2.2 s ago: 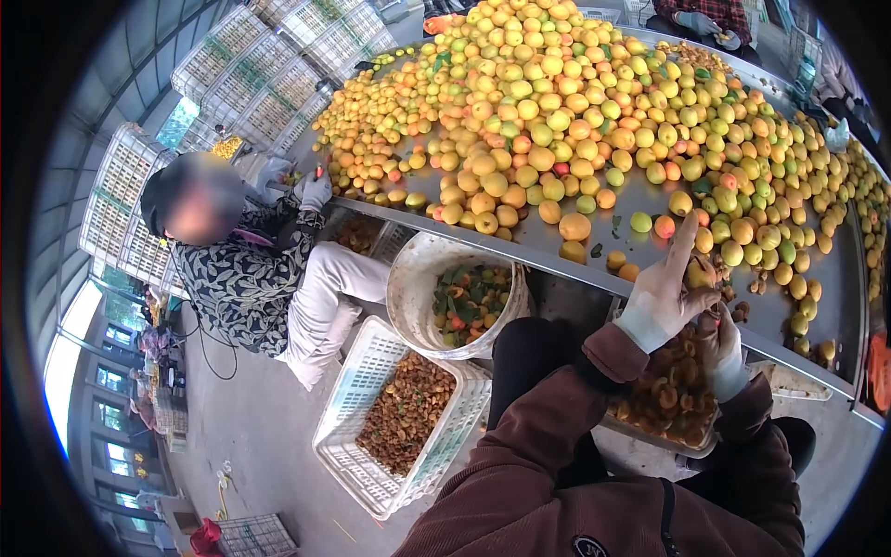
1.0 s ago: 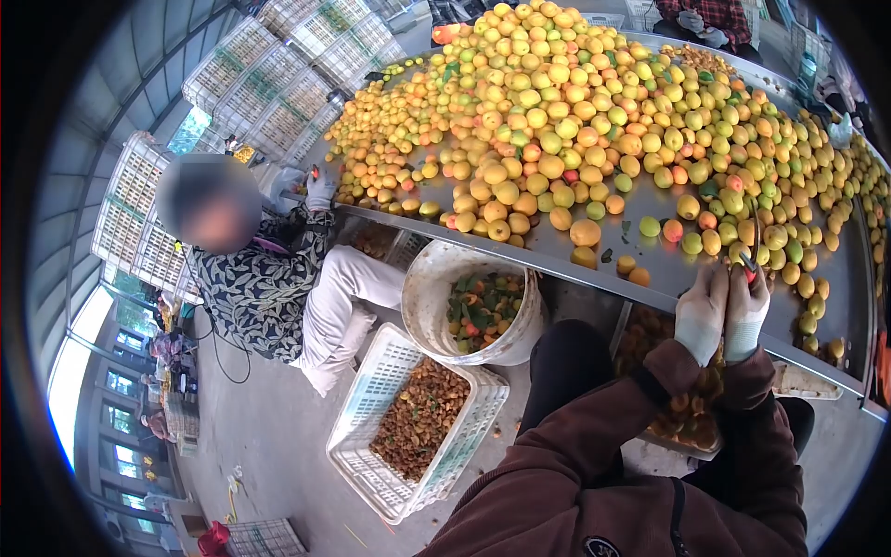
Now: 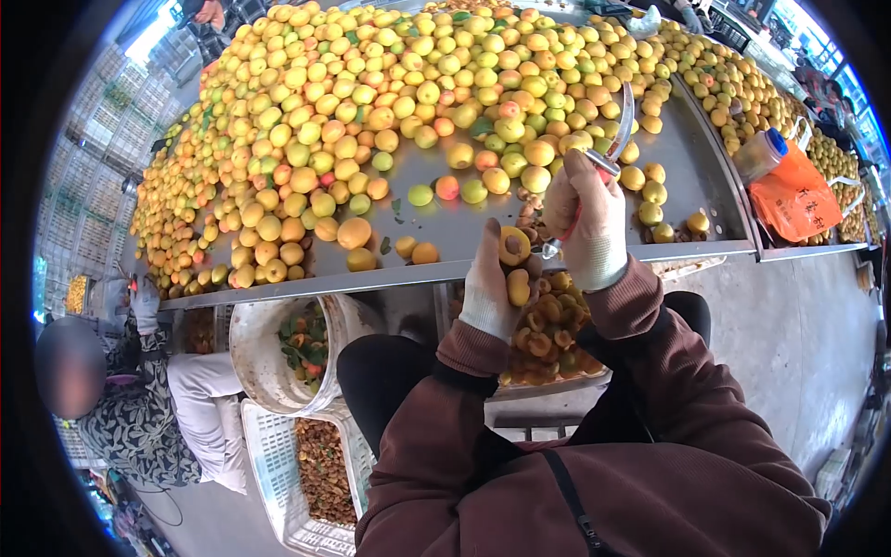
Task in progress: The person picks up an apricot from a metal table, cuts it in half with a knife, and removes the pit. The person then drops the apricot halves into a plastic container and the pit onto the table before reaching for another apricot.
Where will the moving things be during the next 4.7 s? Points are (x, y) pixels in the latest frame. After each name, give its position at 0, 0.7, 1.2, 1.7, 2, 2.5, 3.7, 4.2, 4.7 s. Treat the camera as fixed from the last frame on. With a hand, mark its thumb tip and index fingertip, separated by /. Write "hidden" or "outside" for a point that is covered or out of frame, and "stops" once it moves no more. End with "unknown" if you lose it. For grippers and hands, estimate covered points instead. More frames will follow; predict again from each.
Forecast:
curved knife with red handle: (604, 162) (587, 196) (595, 168) (587, 191) (560, 219) (588, 172) (588, 203) (598, 190) (624, 166)
yellow-orange apricot: (515, 256) (527, 256) (523, 251) (523, 242) (523, 237) (523, 228) (513, 248) (533, 239) (546, 244)
left hand: (486, 221)/(524, 235) (518, 244)/(521, 245) (510, 236)/(520, 248) (522, 247)/(514, 223) (502, 225)/(523, 233) (501, 223)/(524, 234) (509, 240)/(517, 244) (538, 239)/(532, 246) (522, 221)/(541, 242)
right hand: (579, 155)/(571, 196) (537, 186)/(548, 206) (558, 161)/(562, 191) (550, 179)/(544, 186) (532, 195)/(534, 209) (554, 164)/(553, 199) (542, 181)/(551, 203) (559, 166)/(564, 188) (593, 152)/(596, 192)

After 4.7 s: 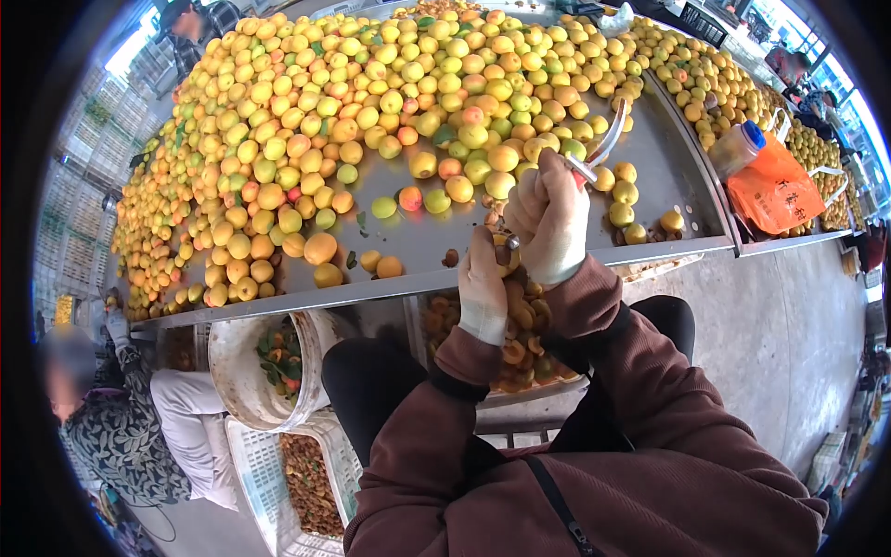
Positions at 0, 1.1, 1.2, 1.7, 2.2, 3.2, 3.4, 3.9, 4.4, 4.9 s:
curved knife with red handle: (582, 168) (494, 262) (492, 271) (547, 170) (505, 225) (501, 233) (507, 233) (500, 224) (488, 228) (472, 239)
orange apricot: (390, 266) (390, 266) (390, 266) (413, 250) (443, 229) (470, 237) (473, 239) (469, 237) (460, 234) (432, 221)
left hand: (480, 231)/(501, 252) (463, 226)/(491, 230) (466, 227)/(493, 230) (431, 256)/(408, 240) (432, 235)/(439, 213) (450, 226)/(480, 224) (461, 227)/(485, 224) (453, 227)/(483, 222) (472, 229)/(472, 222) (408, 214)/(434, 198)
right hand: (548, 156)/(552, 198) (486, 269)/(497, 241) (485, 274)/(498, 249) (544, 185)/(542, 193) (507, 238)/(496, 242) (500, 246)/(496, 248) (505, 244)/(497, 240) (505, 234)/(487, 235) (486, 244)/(490, 239) (473, 253)/(481, 252)

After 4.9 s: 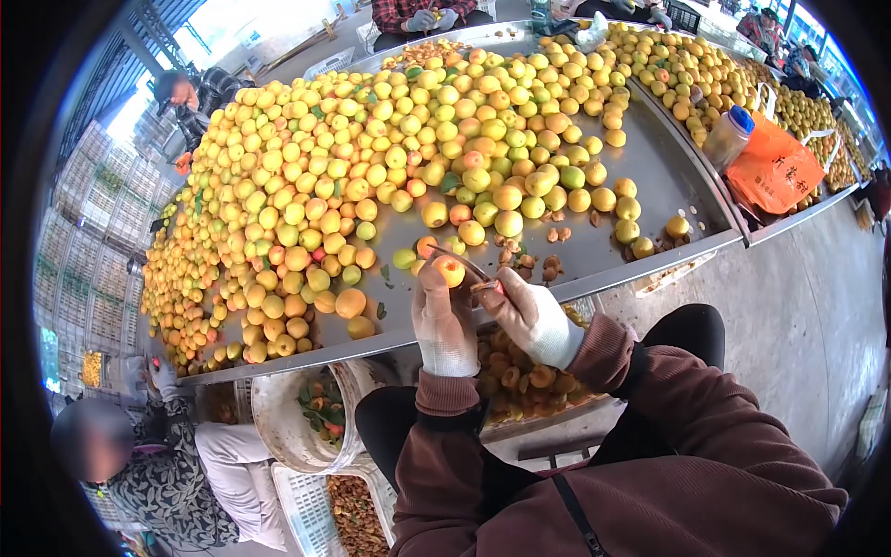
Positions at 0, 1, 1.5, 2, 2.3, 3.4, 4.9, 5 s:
curved knife with red handle: (484, 283) (482, 288) (479, 282) (502, 244) (519, 230) (511, 238) (483, 284) (481, 288)
orange apricot: (447, 272) (460, 276) (458, 273) (482, 282) (501, 288) (495, 280) hidden hidden
large orange apricot: (349, 302) (349, 302) (349, 302) (349, 302) (349, 302) (349, 302) (420, 279) (434, 284)
left hand: (423, 271)/(445, 251) (426, 268)/(475, 266) (430, 265)/(464, 258) (473, 280)/(492, 275) (496, 283)/(502, 276) (483, 261)/(486, 267) (395, 273)/(422, 263) (407, 274)/(442, 265)
right hand: (487, 296)/(495, 292) (484, 304)/(494, 279) (474, 293)/(471, 286) (488, 273)/(500, 254) (512, 246)/(504, 264) (502, 251)/(499, 253) (487, 298)/(474, 303) (484, 303)/(470, 306)

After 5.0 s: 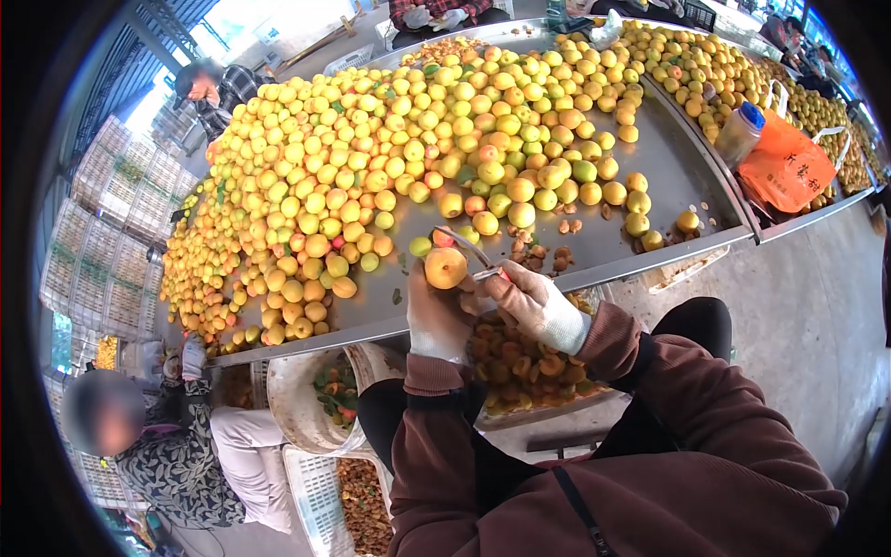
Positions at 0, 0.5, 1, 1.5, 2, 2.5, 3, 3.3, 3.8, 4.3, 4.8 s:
curved knife with red handle: (489, 270) (502, 262) (507, 263) (506, 250) (497, 276) (512, 277) (505, 283) (500, 282) (498, 239) (503, 244) (560, 206)
large orange apricot: (445, 267) (476, 268) (480, 273) (450, 268) (465, 267) (481, 263) (471, 269) (459, 269) (490, 281) (495, 285) (499, 289)
left hand: (421, 258)/(454, 250) (444, 255)/(488, 257) (468, 264)/(488, 265) (426, 254)/(454, 261) (427, 255)/(470, 257) (483, 268)/(483, 264) (491, 273)/(442, 237) (484, 274)/(408, 243) (470, 265)/(464, 244) (493, 266)/(491, 258) (469, 261)/(511, 276)
right hand: (490, 283)/(478, 288) (500, 268)/(502, 277) (507, 271)/(509, 274) (505, 264)/(513, 262) (494, 293)/(506, 287) (507, 294)/(515, 282) (504, 298)/(520, 286) (501, 298)/(517, 283) (498, 262)/(514, 251) (497, 257)/(513, 257) (543, 232)/(535, 228)

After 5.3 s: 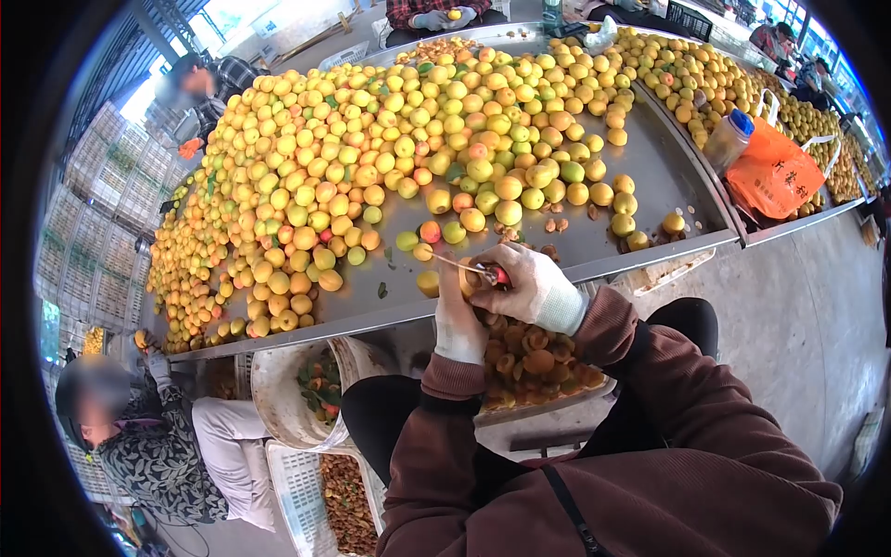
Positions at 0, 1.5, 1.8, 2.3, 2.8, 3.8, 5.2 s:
curved knife with red handle: (486, 273) (490, 291) (501, 277) (549, 207) (544, 215) (501, 265) (516, 244)
large orange apricot: (472, 280) (471, 274) (480, 283) (519, 354) hidden hidden hidden
yellow apricot: (427, 283) (427, 283) (427, 283) (427, 283) (432, 279) (462, 259) (486, 252)
left hand: (440, 258)/(484, 267) (441, 256)/(474, 257) (461, 260)/(490, 267) (523, 330)/(522, 329) (437, 280)/(420, 267) (430, 240)/(474, 226) (459, 243)/(495, 237)
right hand: (476, 300)/(482, 263) (487, 298)/(487, 278) (496, 293)/(495, 278) (537, 221)/(550, 210) (536, 227)/(546, 217) (497, 278)/(503, 278) (521, 242)/(512, 259)

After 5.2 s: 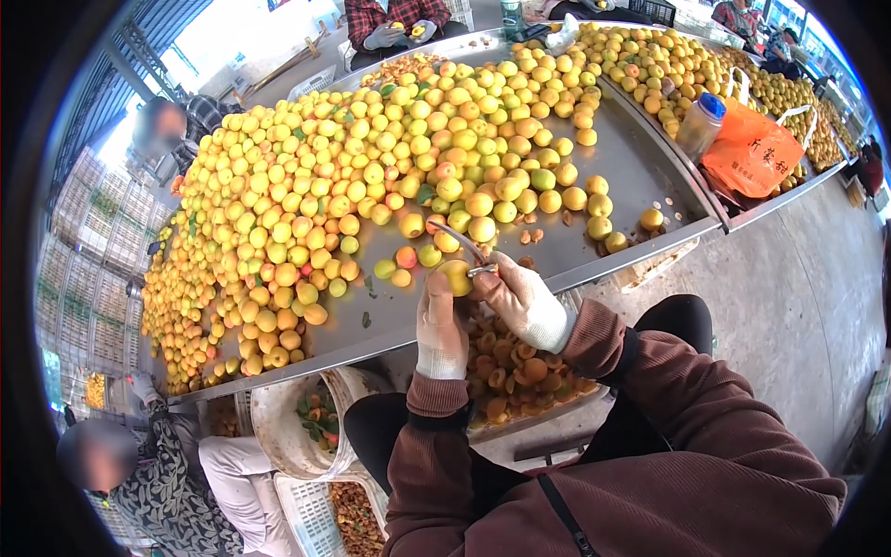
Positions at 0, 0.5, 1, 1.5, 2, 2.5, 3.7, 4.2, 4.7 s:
curved knife with red handle: (483, 267) (474, 269) (468, 284) (473, 288) (488, 289) (483, 289) (487, 249) (488, 269) (537, 214)
yellow apricot: (455, 277) (444, 277) (437, 276) (453, 281) (464, 278) (456, 279) (488, 287) stops
left hand: (426, 272)/(464, 260) (438, 273)/(447, 261) (401, 269)/(440, 257) (439, 274)/(455, 270) (471, 285)/(462, 271) (440, 281)/(433, 258) (458, 270)/(466, 263) (477, 278)/(486, 270) (466, 271)/(499, 275)
right hand: (488, 265)/(481, 282) (473, 280)/(477, 278) (465, 297)/(472, 290) (473, 307)/(481, 292) (485, 306)/(494, 289) (479, 307)/(490, 292) (484, 261)/(501, 257) (487, 277)/(497, 269) (524, 221)/(515, 229)

